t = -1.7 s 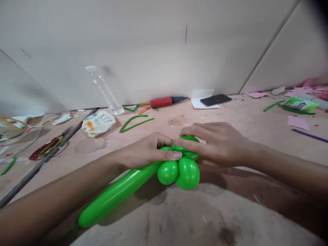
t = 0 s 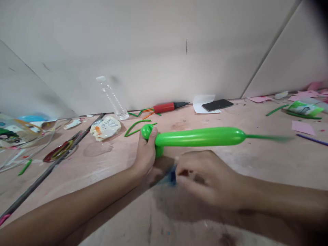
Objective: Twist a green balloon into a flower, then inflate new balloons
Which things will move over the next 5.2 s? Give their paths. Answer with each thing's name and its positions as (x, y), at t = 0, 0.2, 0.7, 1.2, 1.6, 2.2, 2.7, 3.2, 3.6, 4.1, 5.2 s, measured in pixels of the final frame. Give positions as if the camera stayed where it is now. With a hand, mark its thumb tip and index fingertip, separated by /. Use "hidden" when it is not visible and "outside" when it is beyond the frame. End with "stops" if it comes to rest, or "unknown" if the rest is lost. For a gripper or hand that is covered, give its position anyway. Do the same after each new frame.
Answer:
green twisting balloon: (172, 139) (171, 148) (175, 150) (179, 147) (183, 150) (187, 154) (184, 149) (182, 140) (182, 144) (177, 134) (157, 142)
left hand: (156, 127)/(156, 132) (169, 136)/(162, 138) (174, 146)/(166, 133) (177, 146)/(170, 134) (182, 154)/(176, 133) (183, 158)/(180, 139) (181, 154)/(178, 138) (175, 142)/(170, 134) (171, 143)/(168, 141) (157, 131)/(158, 126) (176, 145)/(178, 145)
right hand: (180, 170)/(179, 178) (175, 167)/(171, 149) (182, 162)/(174, 156) (188, 157)/(182, 155) (191, 156)/(184, 163) (188, 157)/(185, 161) (188, 151)/(183, 148) (194, 147)/(192, 143) (188, 149)/(192, 147) (190, 142)/(190, 135) (196, 151)/(190, 148)

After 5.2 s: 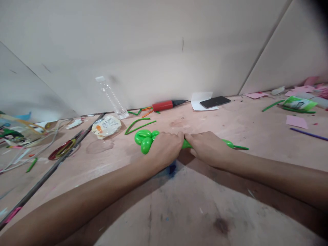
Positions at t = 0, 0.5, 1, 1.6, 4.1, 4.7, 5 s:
green twisting balloon: (156, 139) (155, 144) (152, 143) (152, 144) (171, 169) (176, 173) (178, 173)
left hand: (174, 141)/(176, 142) (173, 148)/(174, 147) (173, 149)/(172, 145) (172, 148)/(173, 149) unknown
right hand: (194, 147)/(188, 144) (187, 154)/(187, 148) (178, 153)/(185, 147) (183, 153)/(186, 149) (189, 162)/(167, 145) (193, 164)/(171, 154) (194, 162)/(181, 153)

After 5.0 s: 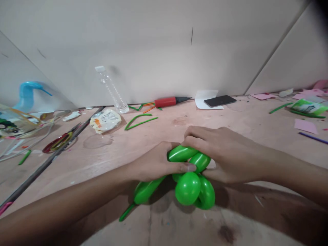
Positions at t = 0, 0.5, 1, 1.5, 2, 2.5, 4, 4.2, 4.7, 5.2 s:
green twisting balloon: (182, 174) (183, 180) (201, 156) (184, 144) (178, 185) (194, 155) (175, 165) (177, 166) (175, 165) (179, 139)
left hand: (196, 170)/(194, 162) (192, 180)/(192, 172) (183, 159)/(187, 157) (182, 146)/(181, 144) (182, 186)/(187, 179) (193, 164)/(188, 163) (176, 146)/(173, 148) (169, 156)/(171, 152) (165, 160)/(170, 146) (174, 159)/(173, 117)
right hand: (199, 164)/(185, 153) (199, 159)/(193, 160) (206, 157)/(215, 165) (193, 133)/(191, 128) (197, 161)/(177, 168) (210, 159)/(211, 154) (191, 169)/(180, 148) (195, 168)/(184, 150) (195, 165)/(183, 149) (207, 147)/(202, 160)

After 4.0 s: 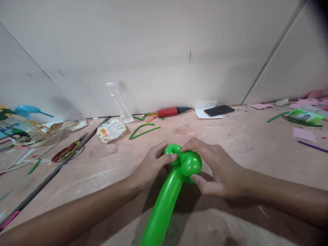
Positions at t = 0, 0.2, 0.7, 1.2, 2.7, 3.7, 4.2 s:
green twisting balloon: (178, 174) (180, 175) (178, 174) (181, 149) (182, 161) (180, 157) (179, 149)
left hand: (179, 155)/(176, 157) (173, 165)/(174, 161) (169, 169)/(173, 155) (177, 167)/(175, 128) (179, 170)/(179, 158) (182, 162)/(180, 146) (182, 157)/(170, 149)
right hand: (194, 178)/(182, 157) (197, 177)/(186, 159) (197, 173)/(185, 158) (207, 156)/(202, 168) (184, 179)/(179, 155) (182, 160)/(188, 158) (184, 166)/(186, 141)

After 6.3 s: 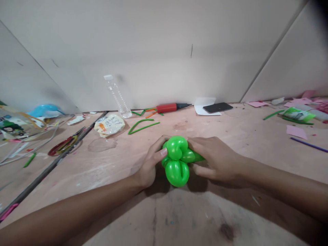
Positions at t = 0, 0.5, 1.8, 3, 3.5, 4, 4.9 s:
green twisting balloon: (179, 159) (175, 159) (156, 138) (197, 131) (212, 125) (185, 162) (191, 180)
left hand: (167, 149)/(176, 146) (166, 148)/(174, 147) (178, 142)/(180, 141) (201, 152)/(192, 133) (191, 148)/(188, 158) (178, 138)/(184, 160) (208, 186)/(203, 170)
right hand: (190, 165)/(189, 159) (190, 162)/(186, 159) (185, 147)/(188, 144) (196, 135)/(191, 132) (200, 133)/(193, 133) (197, 158)/(189, 150) (200, 163)/(186, 153)

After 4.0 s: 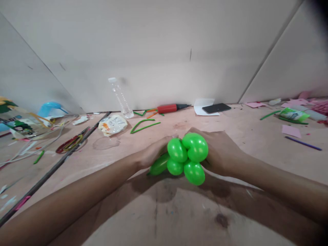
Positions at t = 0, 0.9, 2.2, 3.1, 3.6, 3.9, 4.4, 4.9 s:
green twisting balloon: (183, 159) (189, 174) (186, 171) (188, 170) (189, 170) (203, 168) (195, 158) (182, 166)
left hand: (177, 136)/(183, 156) (204, 178)/(200, 165) (197, 164)/(192, 162) (190, 167)/(187, 161) (189, 164)/(179, 165) (191, 160)/(190, 162) (195, 155)/(188, 151) (186, 162)/(189, 160)
right hand: (194, 154)/(188, 148) (197, 159)/(185, 150) (196, 151)/(183, 144) (195, 153)/(185, 148) (200, 154)/(196, 155) (211, 161)/(213, 166) (201, 144)/(199, 141) (199, 156)/(182, 146)

